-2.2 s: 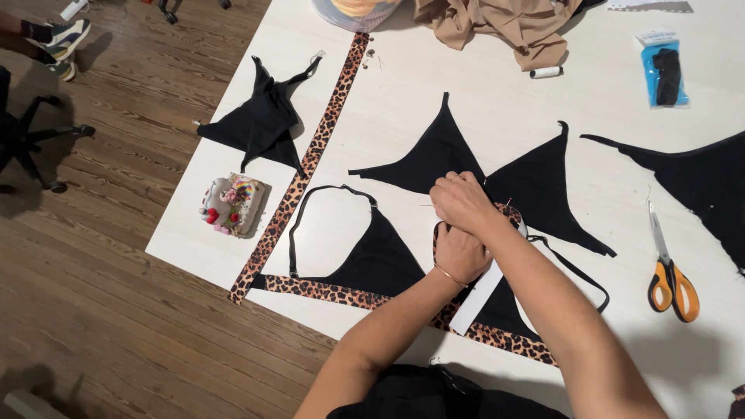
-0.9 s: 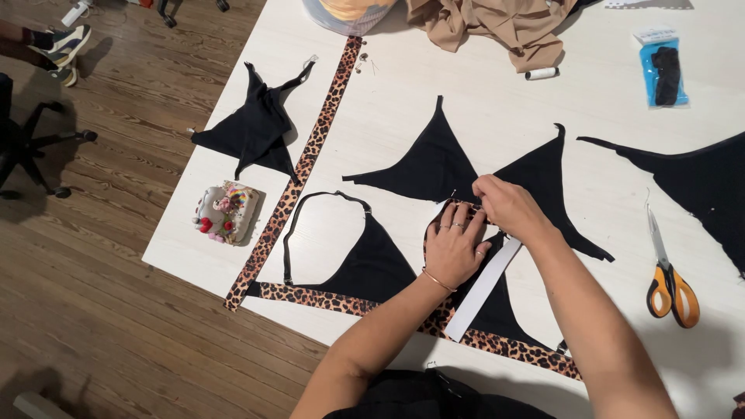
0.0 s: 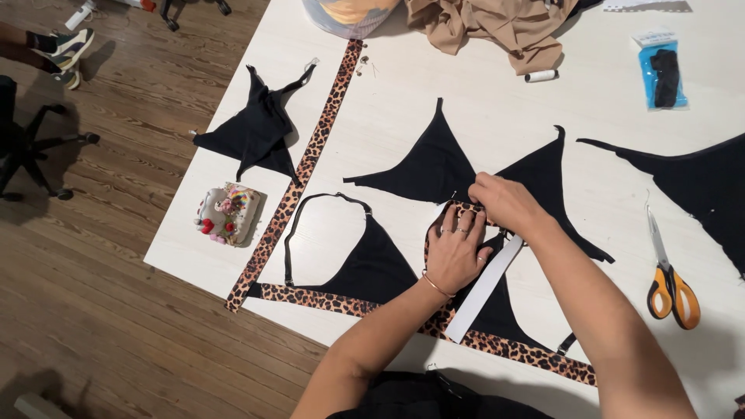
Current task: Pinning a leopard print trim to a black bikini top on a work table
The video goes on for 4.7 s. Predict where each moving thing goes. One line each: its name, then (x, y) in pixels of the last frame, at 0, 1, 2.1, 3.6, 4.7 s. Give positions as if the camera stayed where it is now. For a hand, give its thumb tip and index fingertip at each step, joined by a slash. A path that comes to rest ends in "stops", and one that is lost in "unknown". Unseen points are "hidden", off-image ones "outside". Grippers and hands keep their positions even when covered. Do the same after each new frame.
leopard print trim with white backing: (470, 208) (472, 209) (485, 216) (505, 225) (508, 225)
sewing pin: (475, 199) (477, 201) (498, 210) hidden hidden
left hand: (491, 248)/(482, 214) (493, 249)/(484, 212) (486, 243)/(476, 205) (402, 186)/(403, 182) (422, 203)/(421, 193)
right hand: (484, 206)/(480, 201) (476, 202)/(474, 204) (589, 252)/(601, 246) (459, 212)/(450, 208) (460, 212)/(445, 203)

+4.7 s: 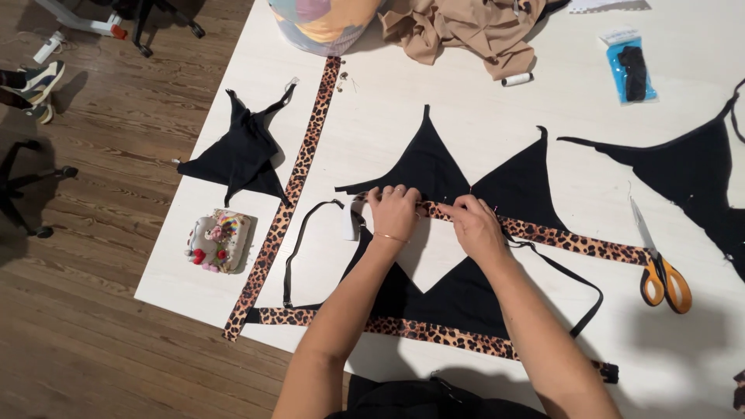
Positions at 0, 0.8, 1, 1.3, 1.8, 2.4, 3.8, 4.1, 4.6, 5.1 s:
leopard print trim with white backing: (503, 225) (503, 225) (504, 225) (503, 226) (503, 225) (505, 225) (517, 231) (515, 231) (500, 224) (499, 227)
left hand: (416, 211)/(414, 201) (428, 209)/(421, 205) (428, 208)/(420, 206) (430, 204)/(419, 204) (426, 209)/(419, 204) (424, 218)/(423, 213) (452, 248)/(456, 237) (423, 236)/(425, 229) (421, 217)/(417, 215) (416, 209)/(407, 207)
right hand: (455, 216)/(439, 209) (453, 216)/(442, 211) (452, 216)/(442, 210) (453, 216)/(441, 208) (453, 215)/(440, 208) (453, 215)/(443, 205) (473, 216)/(466, 215) (470, 219)/(460, 219) (444, 222)/(439, 219) (444, 221)/(434, 216)

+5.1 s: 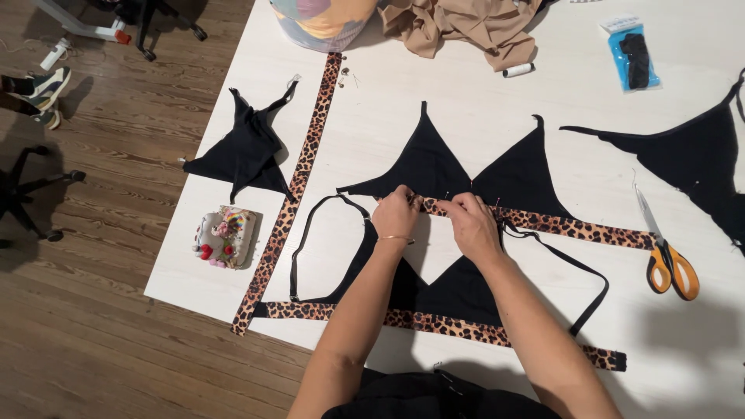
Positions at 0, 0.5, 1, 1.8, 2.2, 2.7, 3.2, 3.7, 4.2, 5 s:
left hand: (420, 201)/(411, 200) (441, 235)/(441, 228) (412, 210)/(408, 201) (426, 199)/(421, 198) (421, 199)/(416, 196) (417, 198)/(414, 195) (433, 230)/(431, 222) (425, 204)/(419, 201) (421, 200)/(416, 201) (416, 210)/(413, 196)

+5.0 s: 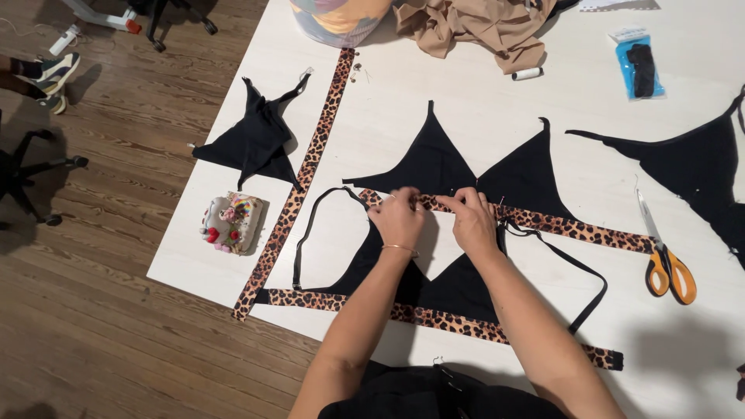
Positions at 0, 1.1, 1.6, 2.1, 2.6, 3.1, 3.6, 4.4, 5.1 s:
sewing pin: hidden hidden hidden hidden hidden (223, 214) (388, 169) (435, 194) (433, 188)
left hand: (419, 207)/(417, 194) (453, 233)/(445, 201) (450, 231)/(443, 199) (462, 225)/(449, 194) (444, 221)/(434, 191) (438, 231)/(430, 196) (443, 228)/(435, 216) (450, 227)/(439, 197) (449, 231)/(435, 202)
right hand: (458, 209)/(440, 201) (454, 191)/(451, 190) (436, 326)/(438, 324) (290, 241)/(287, 237) (251, 223)/(249, 218) (229, 219)/(232, 218) (391, 160)/(389, 159) (439, 183)/(434, 185) (441, 183)/(436, 189)

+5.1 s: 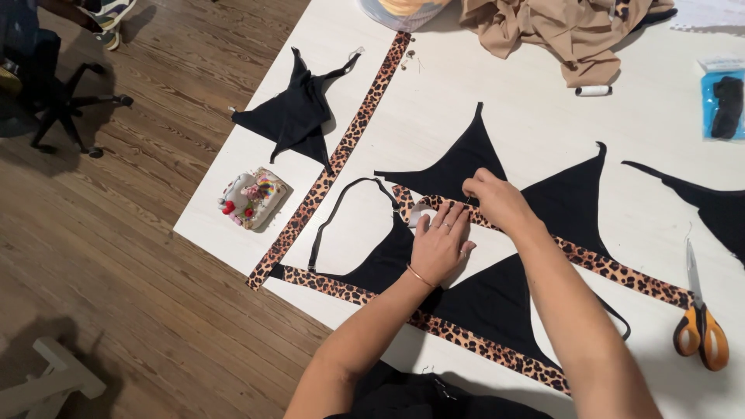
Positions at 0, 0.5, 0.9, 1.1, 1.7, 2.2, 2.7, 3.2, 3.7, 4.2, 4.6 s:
leopard print trim with white backing: (533, 237) (534, 236) (535, 236) (533, 235) (529, 239) (519, 239) (519, 239) (519, 239) (523, 236) (516, 229) (519, 229)
left hand: (476, 244)/(467, 211) (476, 245)/(471, 214) (480, 245)/(474, 216) (474, 246)/(466, 219) (415, 233)/(413, 218) (376, 263)/(368, 242) (373, 261)/(369, 234) (390, 227)/(385, 203) (406, 199)/(402, 190) (376, 181)/(377, 172) (390, 186)/(388, 178)
right hand: (478, 193)/(472, 199) (469, 194)/(475, 202) (468, 201)/(470, 203) (469, 200)/(462, 183) (460, 203)/(465, 187) (283, 211)/(275, 204) (259, 205)/(260, 198) (256, 204)/(258, 203) (422, 172)/(423, 171) (446, 192)/(441, 197) (456, 189)/(451, 192)

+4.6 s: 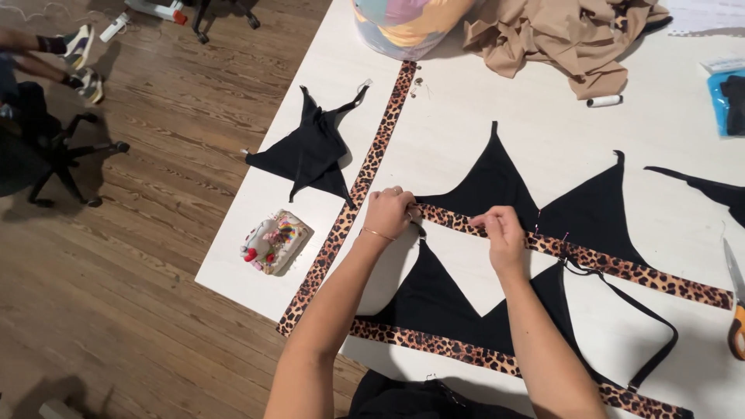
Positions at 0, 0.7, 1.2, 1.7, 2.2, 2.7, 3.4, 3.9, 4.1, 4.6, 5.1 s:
left hand: (413, 213)/(411, 205) (415, 209)/(406, 207) (410, 205)/(402, 200) (407, 215)/(402, 209) (412, 222)/(408, 215) (409, 213)/(406, 212) (409, 210)/(406, 209) (407, 204)/(404, 203) (406, 204)/(403, 204) (411, 229)/(412, 221) (403, 205)/(402, 199)
right hand: (488, 213)/(484, 216) (483, 217)/(479, 222) (470, 219)/(467, 220) (428, 210)/(428, 211) (429, 207)/(429, 209) (432, 208)/(431, 210) (433, 211)/(432, 213) (420, 216)/(421, 216) stops

